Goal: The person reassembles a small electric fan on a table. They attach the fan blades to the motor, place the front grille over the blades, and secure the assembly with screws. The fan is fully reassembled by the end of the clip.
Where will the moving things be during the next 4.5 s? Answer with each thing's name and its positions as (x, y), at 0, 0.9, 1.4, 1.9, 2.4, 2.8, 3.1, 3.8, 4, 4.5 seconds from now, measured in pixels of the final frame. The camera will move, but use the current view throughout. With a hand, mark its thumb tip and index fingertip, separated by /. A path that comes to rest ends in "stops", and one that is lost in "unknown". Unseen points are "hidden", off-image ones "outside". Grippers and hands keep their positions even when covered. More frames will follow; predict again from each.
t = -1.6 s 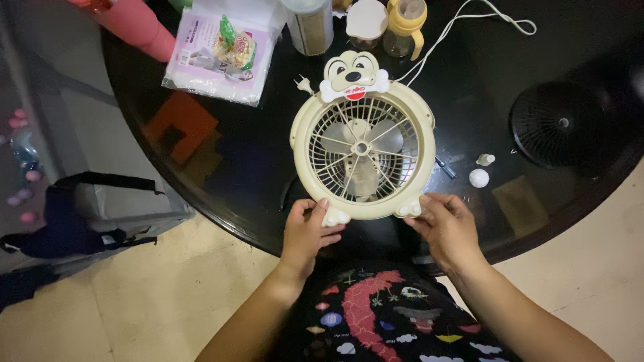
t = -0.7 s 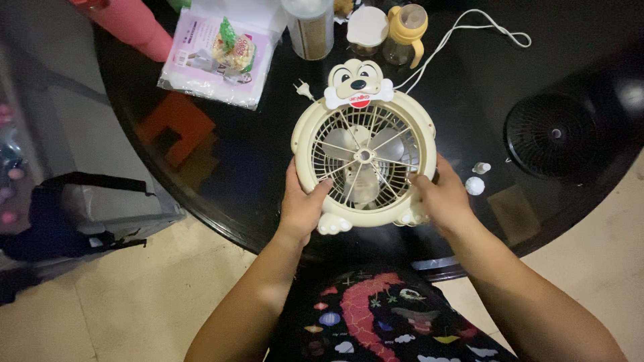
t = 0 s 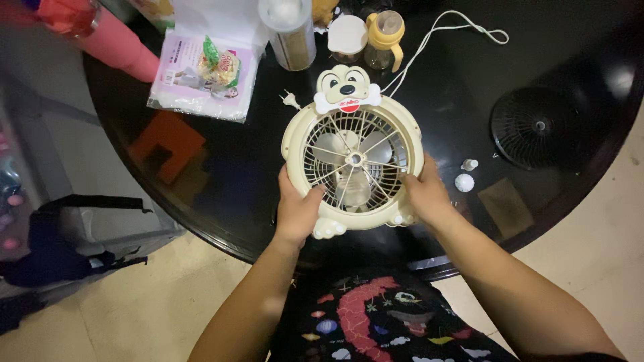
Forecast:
cream front fan grille with dog face: (354, 159) (353, 164) (351, 163) (351, 163) (352, 160) (366, 143) (372, 141) (376, 136) (380, 133) (380, 131)
left hand: (321, 186)/(295, 160) (301, 160)/(294, 181) (302, 165)/(292, 161) (299, 161)/(275, 143) (303, 198)/(281, 175) (307, 227)/(299, 205) (311, 227)/(305, 212) (325, 221)/(319, 211) (325, 215)/(319, 205) (331, 221)/(337, 207)
right hand: (404, 174)/(418, 150) (400, 178)/(416, 153) (402, 181)/(429, 152) (399, 178)/(425, 151) (398, 181)/(417, 150) (411, 172)/(417, 144) (416, 171)/(422, 144) (420, 169)/(429, 141) (424, 168)/(433, 138) (428, 166)/(439, 132)

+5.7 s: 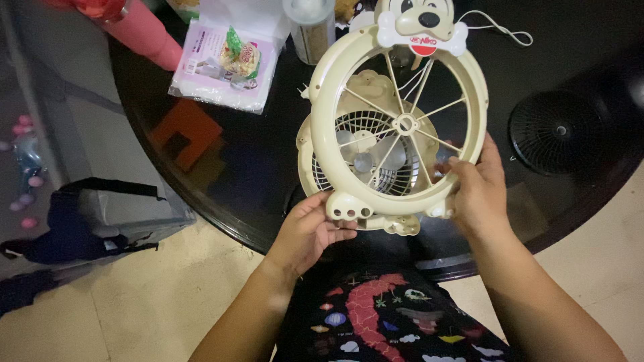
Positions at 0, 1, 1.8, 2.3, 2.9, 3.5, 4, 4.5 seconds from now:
cream front fan grille with dog face: (406, 124) (401, 107) (402, 105) (399, 107) (387, 119) (382, 123) (385, 124) (395, 145)
white plastic paw piece: hidden (364, 208) (343, 197) (332, 189) (330, 197) (327, 202) (332, 198) (345, 215)
left hand: (332, 202)/(347, 196) (353, 203)/(360, 194) (340, 204)/(343, 185) (334, 195)/(333, 183) (331, 201)/(329, 192) (333, 205)/(334, 193) (327, 202)/(337, 194) (334, 217)/(345, 212)
right hand: (453, 165)/(467, 128) (440, 153)/(426, 137) (441, 151)/(443, 124) (441, 152)/(459, 119) (429, 155)/(445, 126) (433, 156)/(463, 123) (432, 156)/(456, 124) (449, 180)/(468, 151)

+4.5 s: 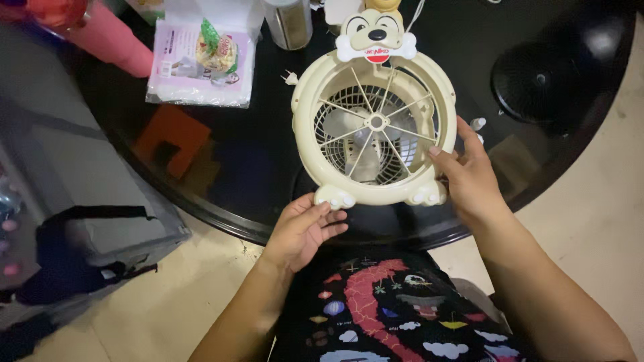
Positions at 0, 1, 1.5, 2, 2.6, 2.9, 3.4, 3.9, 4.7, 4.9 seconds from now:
cream front fan grille with dog face: (376, 122) (372, 128) (370, 125) (373, 125) (372, 125) (371, 125) (372, 128) (373, 130) (369, 130) (365, 130)
white plastic paw piece: (335, 199) (349, 195) (347, 196) (345, 196) (346, 196) (345, 199) (345, 199) (347, 199) (340, 198) (341, 200)
left hand: (324, 202)/(335, 196) (340, 198)/(336, 184) (333, 199)/(329, 190) (344, 215)/(329, 186) (337, 205)/(331, 189) (335, 209)/(327, 192) (337, 210)/(326, 194) (336, 208)/(326, 192) (320, 198)/(326, 193) (321, 196)/(329, 193)
right hand: (434, 151)/(450, 119) (428, 172)/(437, 149) (424, 191)/(427, 168) (426, 194)/(431, 177) (427, 194)/(433, 182) (426, 196)/(435, 183) (425, 199)/(434, 188) (423, 199)/(432, 189) (433, 182)/(431, 178) (436, 176)/(421, 179)

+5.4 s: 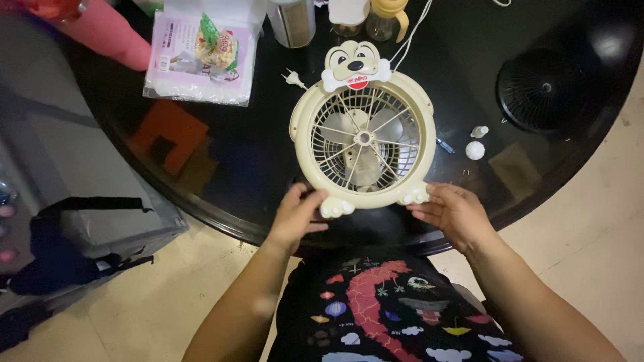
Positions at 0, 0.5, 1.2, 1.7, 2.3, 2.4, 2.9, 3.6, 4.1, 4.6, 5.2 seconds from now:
cream front fan grille with dog face: (364, 138) (366, 140) (364, 143) (366, 145) (374, 151) (375, 152) (375, 156) (381, 153) (382, 154) (382, 153) (376, 152)
cream fan body with blades and rear cage: (362, 141) (362, 141) (363, 144) (368, 144) (387, 144) (390, 139) (393, 118) (422, 114) (434, 114) (433, 111) (421, 112)
white plastic paw piece: (337, 208) (336, 208) (328, 207) (325, 206) (327, 189) (329, 184) hidden hidden hidden hidden hidden
left hand: (321, 191)/(316, 186) (305, 148)/(313, 151) (305, 135)/(309, 144) (305, 136)/(310, 137) (309, 145)/(308, 125) (310, 150)/(309, 127) (310, 161)/(306, 130) (342, 159)/(346, 109) (333, 158)/(346, 111) (331, 156)/(344, 111) (331, 153)/(341, 102)
right hand: (432, 188)/(421, 188) (432, 193)/(421, 194) (428, 115)/(419, 122) (439, 120)/(427, 121) (449, 153)/(446, 133) (447, 159)/(447, 135) (441, 175)/(445, 147) (438, 176)/(448, 143) (424, 176)/(443, 129) (420, 169)/(438, 131) (421, 171)/(430, 127)

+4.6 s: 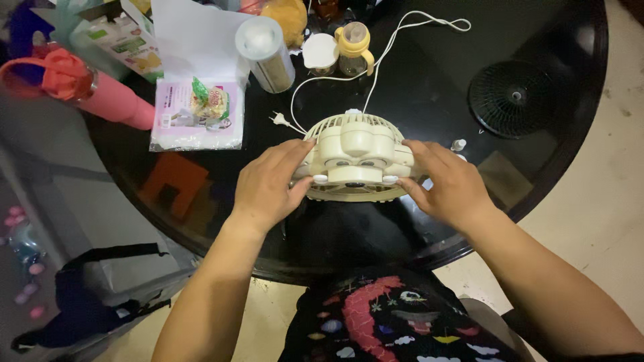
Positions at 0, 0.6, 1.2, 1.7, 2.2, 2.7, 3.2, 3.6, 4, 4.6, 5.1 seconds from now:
cream fan body with blades and rear cage: (354, 134) (350, 133) (350, 136) (354, 133) (363, 138) (378, 136) (386, 137) stops
left hand: (309, 181)/(311, 139) (309, 179)/(309, 131) (310, 184)/(307, 137) (326, 175)/(322, 107) (402, 136)/(377, 131) (396, 123)/(382, 129) (392, 122)/(380, 128) stops
right hand: (397, 181)/(405, 143) (399, 183)/(398, 140) (398, 184)/(398, 140) (399, 182)/(398, 141) (390, 187)/(398, 146) (388, 188)/(403, 150) (397, 184)/(401, 157) (399, 182)/(398, 160) (401, 196)/(403, 168) (406, 188)/(405, 168) (390, 196)/(410, 154)

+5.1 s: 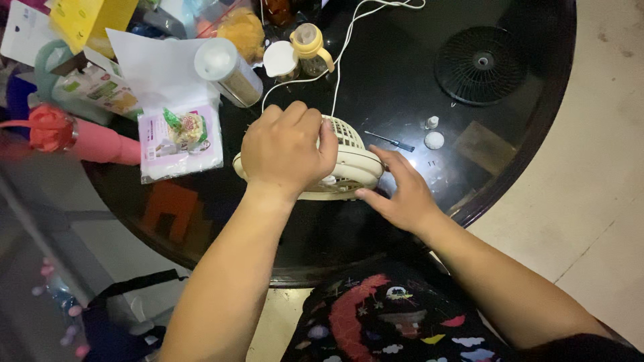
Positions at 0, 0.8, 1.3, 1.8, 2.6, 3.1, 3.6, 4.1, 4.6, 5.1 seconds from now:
cream front fan grille with dog face: (314, 173) (307, 172) (282, 175) (248, 193) (240, 178) (240, 177) (255, 167) (259, 162) (262, 159) (264, 158)
cream fan body with blades and rear cage: (337, 141) (329, 142) (304, 152) (280, 173) (281, 171) (280, 168) (294, 168) (299, 162) stops
small blue-handled screwdriver: (392, 142) (392, 142) (392, 142) (392, 142) (383, 144) (336, 207) (317, 216) (315, 216) (317, 208) (309, 210)
left hand: (326, 124)/(315, 133) (323, 128)/(308, 136) (278, 201)/(203, 177) (304, 221)/(274, 208) (275, 217)/(245, 196) (273, 218)/(245, 202) (273, 216)/(242, 198) (282, 212)/(250, 196) stops
right hand: (360, 192)/(372, 147) (346, 190)/(357, 157) (331, 210)/(337, 184) (317, 258)/(294, 217) (394, 150)/(402, 141) (343, 210)/(343, 199) (317, 221)/(318, 210) (315, 221)/(316, 211) (320, 209)/(322, 202) (316, 203)/(324, 202)

